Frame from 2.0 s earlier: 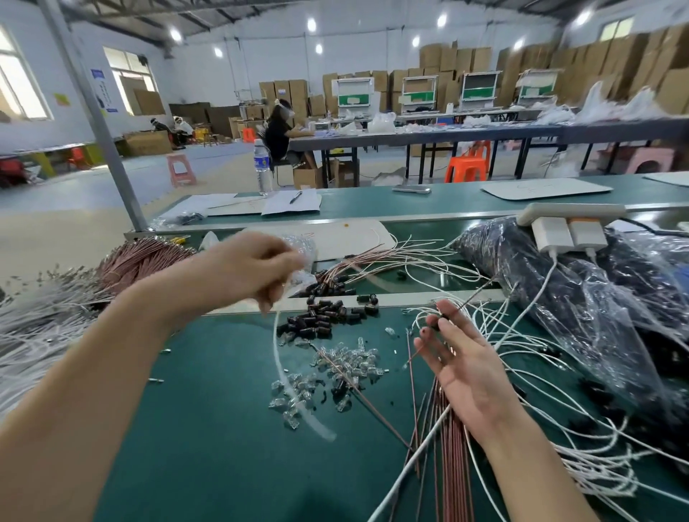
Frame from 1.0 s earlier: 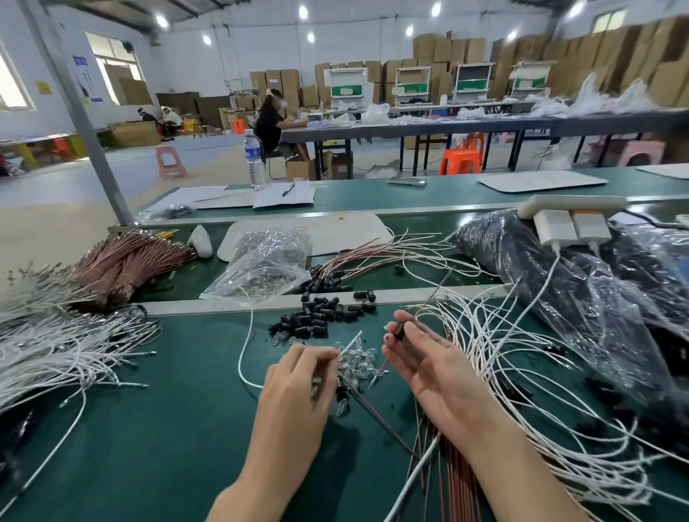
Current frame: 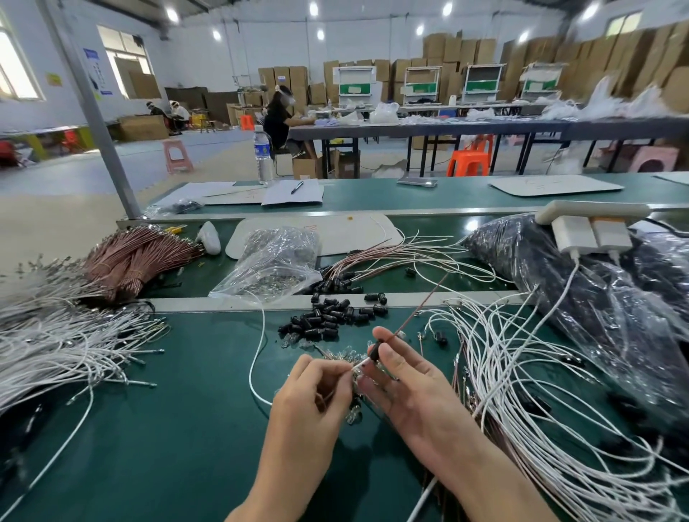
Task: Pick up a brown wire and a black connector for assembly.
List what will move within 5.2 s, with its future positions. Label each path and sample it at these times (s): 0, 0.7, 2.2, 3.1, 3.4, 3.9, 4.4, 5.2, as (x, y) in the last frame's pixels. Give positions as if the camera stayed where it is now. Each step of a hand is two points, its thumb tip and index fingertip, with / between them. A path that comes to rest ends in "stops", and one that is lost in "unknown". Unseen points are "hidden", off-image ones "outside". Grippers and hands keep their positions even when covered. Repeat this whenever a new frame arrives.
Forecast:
black connector: (377, 350) (358, 361) (412, 330) (386, 342) (377, 349) (375, 350) (391, 347) (391, 344)
brown wire: (409, 319) (402, 333) (430, 322) (425, 321) (423, 321) (423, 324) (435, 325) (429, 322)
white wire: (263, 400) (260, 400) (358, 354) (407, 318) (404, 313) (407, 312) (420, 319) (417, 310)
left hand: (349, 376)/(355, 376) (347, 375)/(353, 371) (341, 377)/(339, 374) (342, 376)/(343, 379) (352, 379)/(354, 378) (351, 374)/(359, 369) (342, 367)/(352, 364) (349, 366)/(358, 382)
right hand: (376, 352)/(366, 333) (365, 366)/(353, 349) (418, 338)/(407, 318) (391, 348)/(381, 325) (383, 353)/(372, 333) (381, 349)/(371, 334) (376, 358)/(380, 337) (367, 365)/(376, 326)

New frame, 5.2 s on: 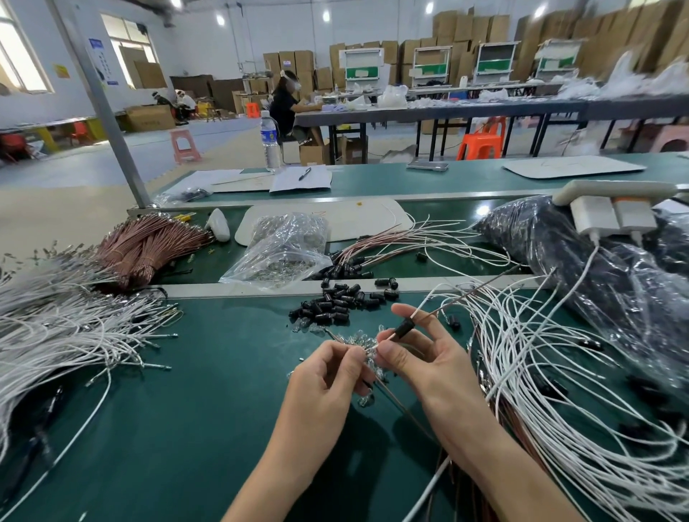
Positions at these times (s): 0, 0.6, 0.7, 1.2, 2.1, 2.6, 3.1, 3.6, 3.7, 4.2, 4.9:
black connector: (404, 328) (405, 335) (409, 331) (408, 333) (403, 334) (425, 327) stops
brown wire: (444, 306) (436, 319) (439, 317) (441, 318) (439, 319) (455, 324) (458, 328) (460, 331) (461, 332) (456, 332) (454, 332)
white wire: (431, 294) (434, 300) (439, 298) (438, 299) (436, 300) (454, 304) stops
left hand: (361, 350)/(370, 366) (363, 351)/(371, 354) (364, 353)/(374, 352) (365, 353)/(374, 354) (358, 355)/(364, 361) (322, 363)/(324, 365) (331, 400)/(331, 391) (368, 328)/(370, 322) (364, 332)/(365, 327) (364, 335)/(366, 321) (365, 338)/(366, 325)
right hand: (380, 349)/(389, 310) (370, 351)/(374, 323) (373, 346)/(378, 319) (375, 348)/(375, 320) (366, 352)/(372, 317) (389, 336)/(377, 337) (392, 332)/(379, 333) stops

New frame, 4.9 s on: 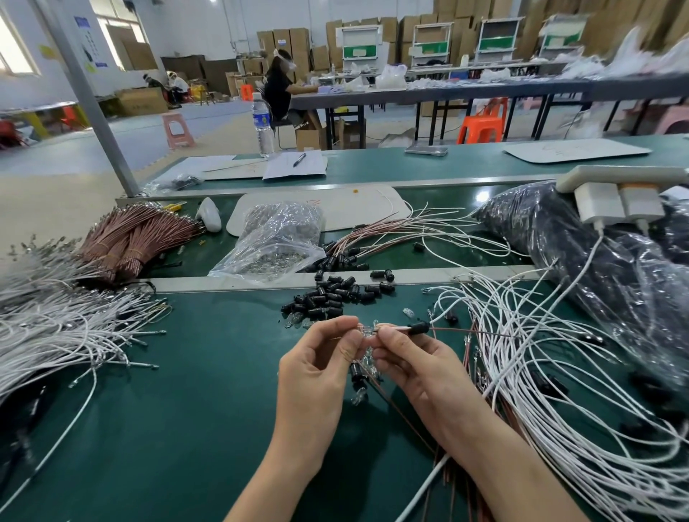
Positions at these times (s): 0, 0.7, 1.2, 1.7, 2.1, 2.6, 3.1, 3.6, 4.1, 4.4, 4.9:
black connector: (419, 328) (420, 329) (421, 330) (421, 330) (420, 331) (418, 331) (409, 338) (407, 334) (397, 324) (371, 335) (369, 342)
brown wire: (450, 329) (452, 329) (452, 329) (453, 331) (450, 331) (450, 332) (444, 335) (443, 329) (439, 320) (424, 329) (426, 331)
white wire: (452, 303) (452, 305) (452, 306) (452, 306) (451, 307) (450, 305) (440, 310) (436, 304) (429, 304) (421, 301) (428, 302)
clear plastic insert: (363, 328) (365, 334) (368, 333) (369, 332) (369, 334) (366, 335) (363, 346) (365, 344) (360, 338) (357, 339) hidden
left hand: (357, 336)/(358, 322) (357, 338)/(358, 324) (363, 338)/(362, 326) (363, 341)/(364, 331) (362, 342)/(364, 332) (367, 348)/(367, 323) (367, 358)/(365, 346) (368, 357)/(366, 346) (361, 346)/(357, 341) (364, 347)/(363, 343) (360, 353)/(360, 341)
right hand: (384, 332)/(370, 329) (383, 335)/(372, 334) (384, 334)/(372, 332) (385, 334)/(373, 332) (384, 335)/(372, 334) (383, 335)/(372, 334) (373, 345)/(362, 348) (377, 338)/(364, 345) (415, 310)/(391, 314) (403, 297)/(378, 297) (379, 331)/(359, 339)

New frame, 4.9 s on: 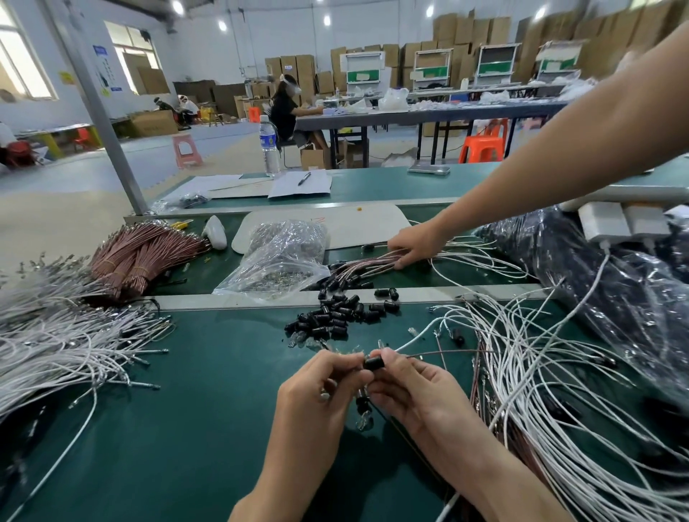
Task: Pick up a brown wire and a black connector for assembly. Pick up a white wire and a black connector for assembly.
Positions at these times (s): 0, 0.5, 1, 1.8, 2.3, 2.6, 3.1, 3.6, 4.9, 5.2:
black connector: (374, 363) hidden hidden hidden (372, 244) (375, 259) stops
brown wire: (433, 352) (435, 351) (431, 352) (285, 335) hidden hidden hidden hidden hidden hidden
white wire: (434, 322) (436, 336) (434, 343) (319, 331) (440, 218) (448, 254) stops
brown wire: hidden hidden hidden hidden (451, 376) (451, 376) (374, 343) (298, 311) (287, 339) (285, 339)
left hand: (365, 375)/(365, 363) (370, 369)/(368, 366) (351, 357)/(359, 371) (165, 335)/(168, 334) (371, 219)/(342, 213) (423, 335)/(416, 336) (452, 390)/(447, 387) (276, 295)/(288, 309) (293, 334)/(298, 343) (297, 336)/(301, 344)
right hand: (385, 352)/(365, 360) (379, 360)/(370, 358) (383, 357)/(370, 365) (402, 355)/(389, 341) (476, 188)/(472, 220) (490, 277)/(484, 267) (496, 314)/(487, 293) (405, 350)/(394, 344) (411, 334)/(392, 324) (406, 340)/(386, 326)

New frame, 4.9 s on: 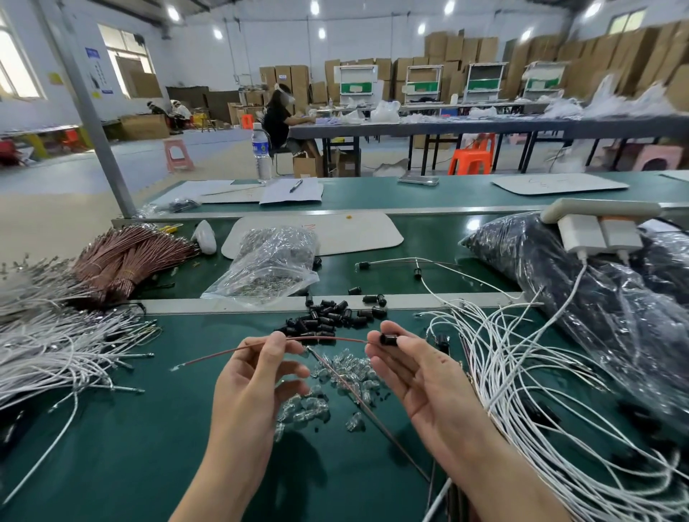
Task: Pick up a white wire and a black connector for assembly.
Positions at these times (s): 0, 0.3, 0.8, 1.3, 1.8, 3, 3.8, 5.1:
black connector: (389, 339) (383, 340) (385, 340) (394, 332) (403, 327) (367, 347) (519, 323) (468, 324)
brown wire: (274, 341) (273, 342) (301, 350) (296, 346) (309, 359) (317, 356) (531, 312) hidden
left hand: (281, 337)/(286, 346) (285, 338)/(289, 347) (297, 342)/(306, 354) (298, 339)/(303, 364) (317, 349)/(315, 373) (335, 355)/(342, 366) (414, 361)/(415, 381) (215, 295)/(220, 309)
right hand: (397, 338)/(378, 328) (392, 344)/(372, 330) (392, 337)/(372, 324) (398, 339)/(380, 320) (410, 331)/(395, 314) (373, 353)/(358, 336) (525, 324)/(521, 305) (473, 326)/(462, 309)

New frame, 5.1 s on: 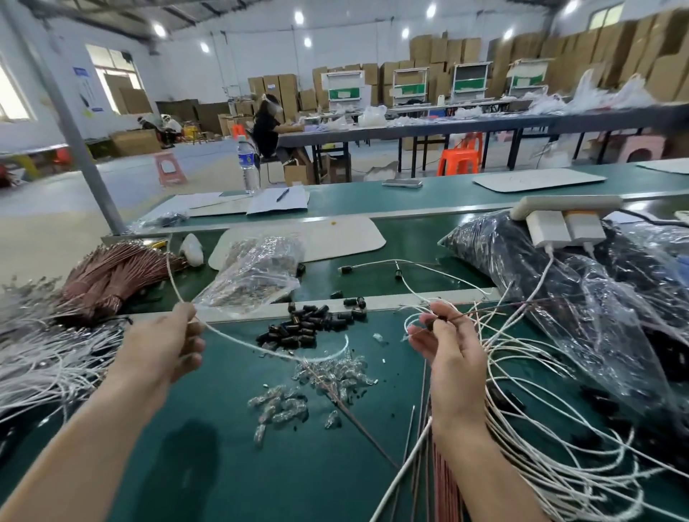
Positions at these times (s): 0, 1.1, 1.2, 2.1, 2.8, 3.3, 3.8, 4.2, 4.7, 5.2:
black connector: (435, 322) (354, 368) (351, 370) (350, 364) (349, 363) (349, 360) (369, 350) (365, 348) (361, 352) (357, 354)
brown wire: hidden (372, 325) (372, 321) (390, 308) (413, 326) (415, 337) (416, 337) (385, 328) (375, 324) (375, 322)
white wire: (231, 339) (250, 370) (253, 371) (244, 390) (237, 398) (235, 393) (233, 393) (239, 391) (243, 393) (237, 394)
left hand: (194, 307)/(199, 320) (320, 363)/(327, 367) (321, 368)/(330, 370) (319, 374)/(325, 377) (327, 372)/(324, 374) (327, 367)/(323, 374) (321, 371)/(317, 375) (328, 379)/(330, 383) (319, 382)/(328, 383) (324, 376)/(325, 380)
right hand: (440, 323)/(428, 307) (350, 351)/(332, 355) (347, 354)/(331, 352) (345, 351)/(344, 346) (345, 351)/(350, 353) (351, 350)/(356, 352) (379, 335)/(352, 338) (369, 340)/(349, 333) (363, 344)/(344, 338) (359, 345)/(342, 335)

